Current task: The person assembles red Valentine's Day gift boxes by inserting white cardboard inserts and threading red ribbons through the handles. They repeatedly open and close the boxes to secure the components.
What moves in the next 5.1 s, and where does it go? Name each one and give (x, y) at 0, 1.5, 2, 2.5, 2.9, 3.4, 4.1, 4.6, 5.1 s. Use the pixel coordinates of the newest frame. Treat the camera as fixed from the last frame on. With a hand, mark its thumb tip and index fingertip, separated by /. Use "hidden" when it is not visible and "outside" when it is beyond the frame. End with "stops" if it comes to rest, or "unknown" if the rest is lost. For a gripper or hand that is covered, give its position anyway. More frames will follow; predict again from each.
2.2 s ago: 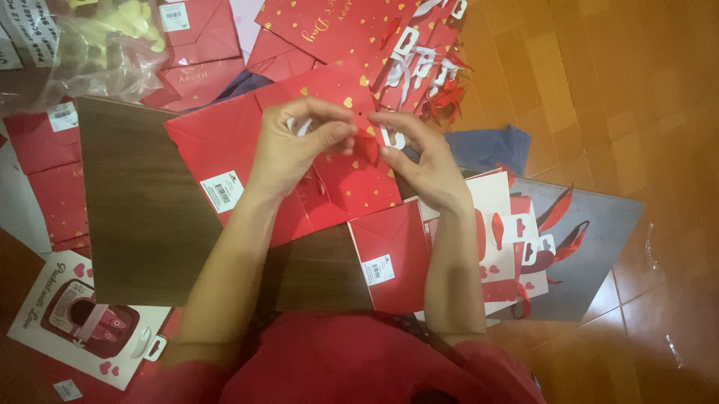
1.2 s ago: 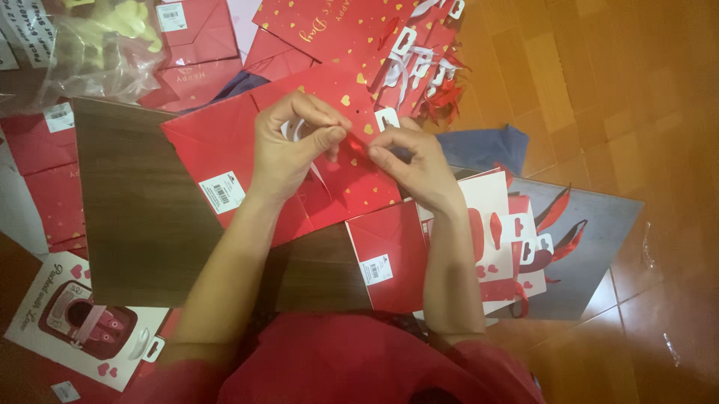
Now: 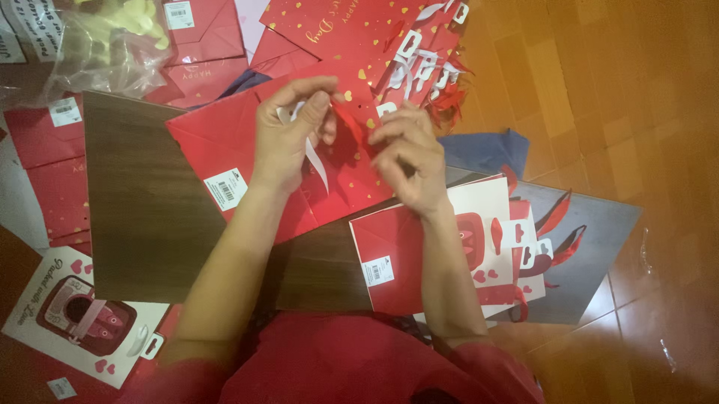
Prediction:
red satin ribbon handle: (352, 125) (361, 158) (357, 166) (354, 164) (353, 159) (364, 150) stops
left hand: (324, 94)/(333, 82) (347, 113)/(331, 109) (348, 123)/(333, 115) (346, 119)/(331, 112) (346, 110)/(330, 112) (354, 125)/(342, 111) (356, 126)/(347, 115) (356, 123)/(349, 106) (353, 131)/(352, 97)
right hand: (378, 154)/(380, 159) (399, 126)/(386, 110) (378, 152)/(367, 120) (367, 143)/(361, 111) (363, 132)/(359, 122) (382, 116)/(380, 114) (407, 109)/(406, 98) (393, 117)/(388, 113) (379, 126)/(379, 115)

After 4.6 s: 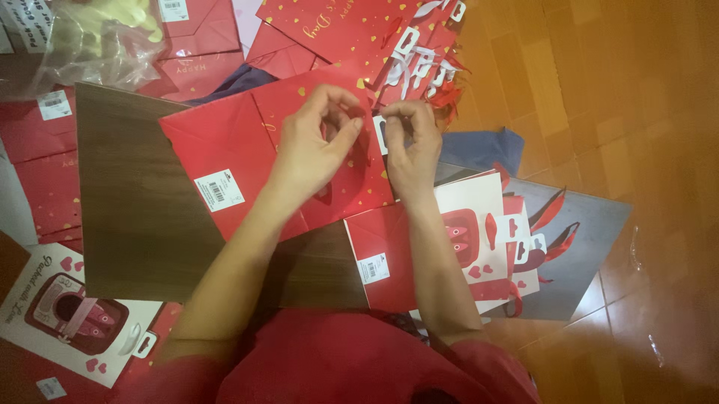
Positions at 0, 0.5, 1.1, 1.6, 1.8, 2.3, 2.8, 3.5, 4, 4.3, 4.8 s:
red Valentine's gift bag with gold hearts: (279, 151) (276, 151) (276, 151) (273, 153) (285, 149) (292, 145) (287, 145) stops
red satin ribbon handle: (365, 144) (364, 148) (358, 148) (358, 145) (358, 144) (380, 149) (372, 142) (367, 156) (365, 158) stops
left hand: (356, 122)/(350, 105) (354, 130)/(354, 95) (344, 132)/(358, 116) (362, 130)/(358, 107) (370, 137)/(379, 111) (363, 126)/(381, 125) (356, 114)/(360, 107) (366, 122)/(366, 108) (353, 122)/(353, 102) (355, 123)/(358, 101) (350, 129)/(367, 99)
right hand: (393, 116)/(388, 112) (379, 125)/(379, 114) (377, 121)/(375, 106) (392, 124)/(381, 110) (379, 121)/(392, 89) (384, 123)/(383, 102) (378, 131)/(376, 116) (373, 129)/(375, 114) (373, 130)/(375, 114) (376, 122)/(377, 115) (378, 117)/(373, 110)

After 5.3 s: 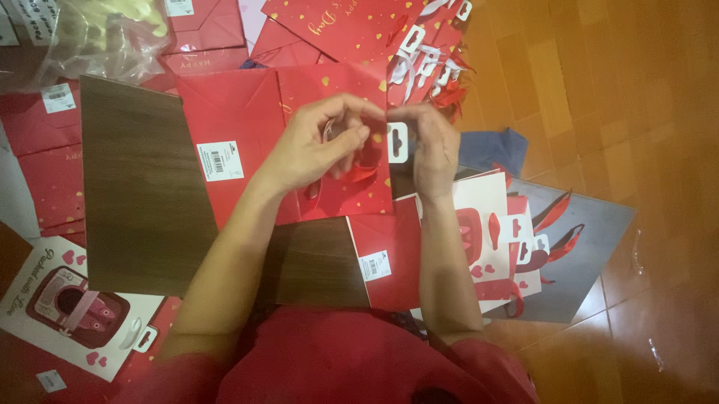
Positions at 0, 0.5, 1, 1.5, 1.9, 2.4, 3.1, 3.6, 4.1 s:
red satin ribbon handle: (362, 171) (356, 182) (393, 167) (343, 155) (343, 162) (348, 167) (343, 160) (344, 160) (339, 152)
left hand: (363, 131)/(377, 122) (379, 149)/(398, 123) (375, 135)/(357, 131) (365, 174)/(364, 148) (359, 174)/(354, 154) (359, 162)/(352, 156) (358, 160)/(357, 155) (364, 163)/(364, 156) (364, 147)/(360, 142)
right hand: (423, 113)/(397, 110) (378, 193)/(371, 169) (411, 169)/(413, 171) (388, 160)/(386, 144) (390, 147)/(386, 141) (390, 145)/(385, 138) (390, 150)/(386, 140) (402, 152)/(385, 145) (409, 136)/(393, 131)

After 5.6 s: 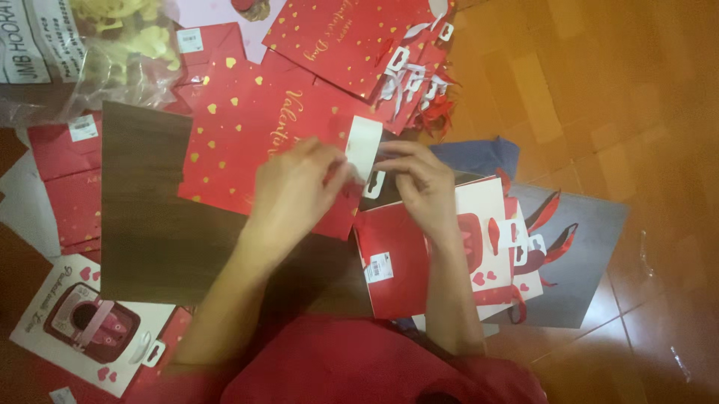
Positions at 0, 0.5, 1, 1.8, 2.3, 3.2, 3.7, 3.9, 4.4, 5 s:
red satin ribbon handle: hidden (362, 217) (354, 201) (362, 178) (331, 204) (342, 206) (347, 212) (341, 213) (314, 214) (333, 210)
white-backed paper gift tag: (363, 146) (359, 143) (329, 133) (334, 131) (354, 122) (360, 116) (363, 116) (358, 114) (344, 119) (355, 117)
left hand: (353, 165)/(345, 161) (355, 182)/(342, 178) (353, 170)/(347, 169) (355, 189)/(349, 194) (354, 212)/(355, 199) (353, 148)/(347, 149) (358, 156)/(349, 146) (351, 151)/(345, 150) (335, 148)/(332, 149) (347, 147)/(341, 147)
right hand: (404, 174)/(381, 166) (376, 163)/(374, 142) (354, 186)/(349, 143) (350, 192)/(355, 152) (343, 193)/(351, 134) (382, 152)/(383, 136) (391, 152)/(394, 150) (383, 156)/(388, 152) (359, 158)/(366, 151) (377, 149)/(380, 141)

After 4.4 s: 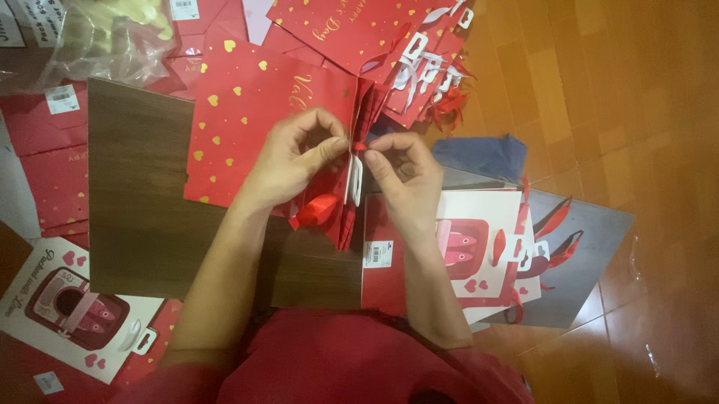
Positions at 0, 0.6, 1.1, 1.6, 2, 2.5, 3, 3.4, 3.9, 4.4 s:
red satin ribbon handle: (319, 210) (339, 206) (344, 208) (337, 210) (331, 209) (326, 206) (339, 210) (335, 202) (337, 201) (345, 198)
white-backed paper gift tag: (356, 110) (367, 108) (349, 110) (365, 114) (358, 113) (355, 116) (385, 117) (382, 113) (385, 109) (383, 98)
left hand: (344, 141)/(341, 142) (357, 140)/(350, 140) (354, 140)/(347, 140) (352, 145)/(345, 138) (347, 134)/(340, 134) (343, 131)/(335, 134) (356, 140)/(350, 138) (353, 134)/(347, 133) (355, 142)/(358, 132) (342, 130)/(342, 104)
right hand: (370, 153)/(377, 146) (388, 144)/(392, 136) (386, 140)/(392, 134) (380, 143)/(385, 136) (373, 146)/(379, 140) (371, 147)/(372, 142) (377, 158)/(372, 153) (377, 147)/(377, 150) (376, 145)/(378, 146) (388, 133)/(386, 138)

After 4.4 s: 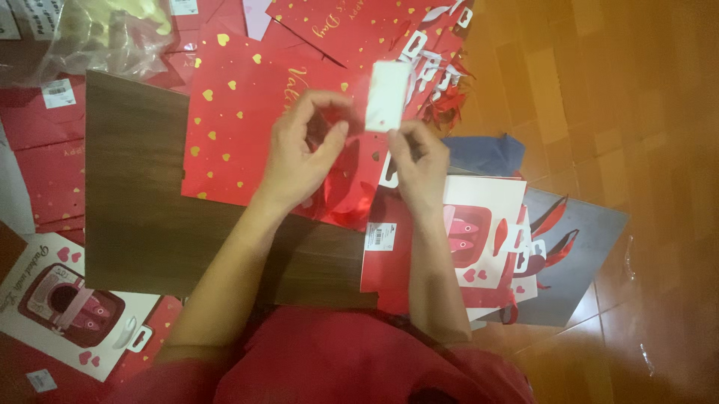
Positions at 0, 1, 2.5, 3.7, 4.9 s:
red Valentine's gift bag with gold hearts: (283, 128) (277, 129) (281, 127) (263, 145) (239, 221)
white and red gift bag with truck print: (440, 239) (440, 239) (440, 239) (440, 239) (454, 220)
red satin ribbon handle: (348, 196) (350, 152) (347, 154) (357, 249) (391, 198)
white-backed paper gift tag: (386, 97) hidden hidden (391, 132) hidden
left hand: (346, 128)/(347, 101) (360, 132)/(359, 129) (359, 135)/(345, 136) (356, 225)/(373, 227) (401, 190)/(406, 184)
right hand: (391, 131)/(389, 136) (392, 140)/(406, 107) (382, 150)/(383, 147) (393, 164)/(389, 168) (464, 171)/(488, 171)

